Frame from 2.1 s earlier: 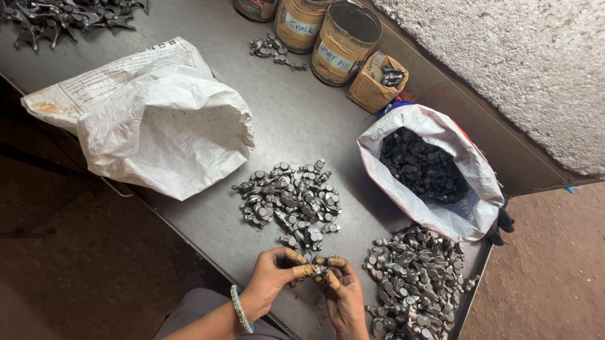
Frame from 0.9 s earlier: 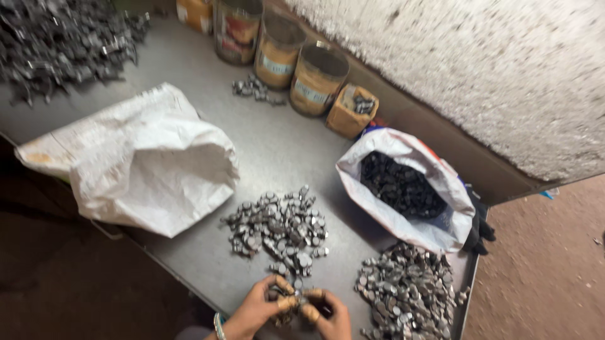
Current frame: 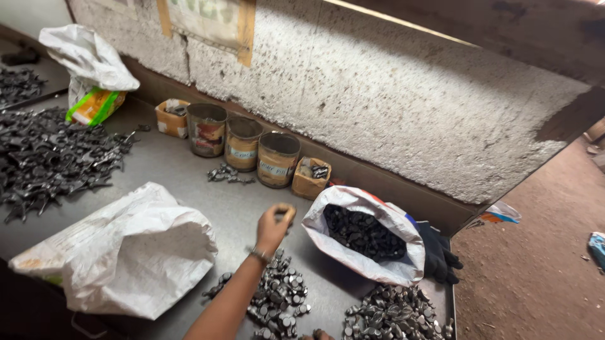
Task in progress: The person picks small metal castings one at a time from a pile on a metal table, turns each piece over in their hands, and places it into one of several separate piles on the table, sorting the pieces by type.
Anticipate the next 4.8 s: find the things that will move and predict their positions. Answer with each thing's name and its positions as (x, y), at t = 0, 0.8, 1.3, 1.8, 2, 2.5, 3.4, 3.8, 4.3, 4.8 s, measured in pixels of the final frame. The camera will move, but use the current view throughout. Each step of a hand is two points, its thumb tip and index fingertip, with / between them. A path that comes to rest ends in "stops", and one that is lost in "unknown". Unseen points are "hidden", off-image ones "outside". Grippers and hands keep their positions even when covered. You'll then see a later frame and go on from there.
small metal casting: hidden (290, 328) outside outside outside outside hidden hidden hidden hidden
left hand: (296, 209)/(292, 205) (237, 336)/(221, 286) outside/(236, 299) outside outside outside outside outside outside outside
right hand: (304, 337)/(302, 313) (288, 339)/(292, 320) outside/(328, 337) outside outside outside outside outside outside outside

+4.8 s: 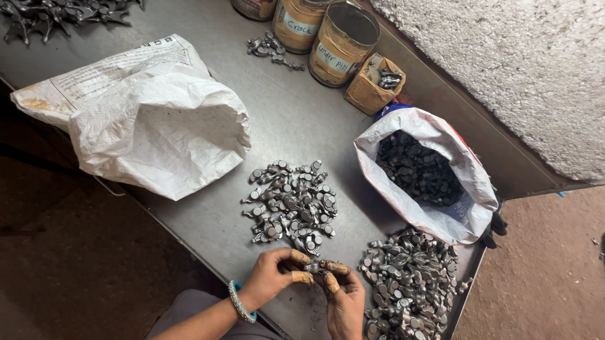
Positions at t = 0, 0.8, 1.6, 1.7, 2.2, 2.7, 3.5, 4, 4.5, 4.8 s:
small metal casting: hidden hidden (316, 253) (322, 257) (315, 272) (318, 278) hidden hidden hidden hidden
small metal casting: hidden hidden hidden hidden (310, 254) (310, 254) (311, 252) (322, 263) (324, 270) (321, 271)
left hand: (307, 276)/(306, 262) (304, 276)/(304, 263) (292, 272)/(296, 237) (296, 276)/(300, 242) (309, 278)/(310, 268) (307, 273)/(311, 280) (295, 257)/(288, 258) (299, 259)/(302, 251) (306, 265)/(305, 263) (305, 265)/(305, 263)
right hand: (329, 276)/(332, 267) (332, 276)/(333, 267) (325, 260)/(330, 252) (332, 266)/(336, 257) (336, 275)/(334, 272) (337, 273)/(331, 276) (327, 254)/(337, 240) (327, 270)/(338, 255) (332, 275)/(340, 258) (329, 276)/(330, 263)

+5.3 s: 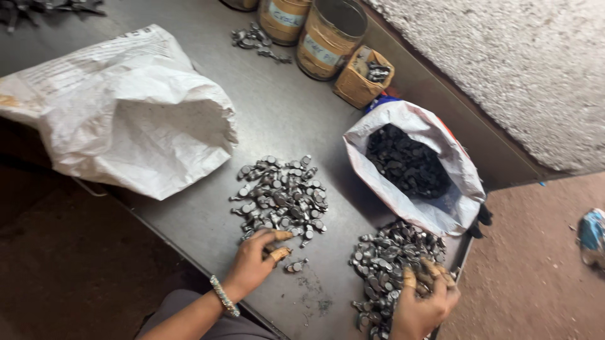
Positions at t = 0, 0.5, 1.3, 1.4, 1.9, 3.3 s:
small metal casting: (296, 267) (307, 262) (320, 272) (320, 273) (317, 271) hidden
left hand: (285, 253)/(289, 236) (283, 253)/(293, 235) (306, 278)/(302, 270) (306, 279)/(301, 269) (303, 274)/(300, 267) (284, 259)/(277, 244)
right hand: (401, 268)/(415, 259) (305, 268)/(312, 255) (325, 281)/(335, 253) (325, 281)/(335, 251) (323, 281)/(332, 251) (371, 270)/(377, 263)

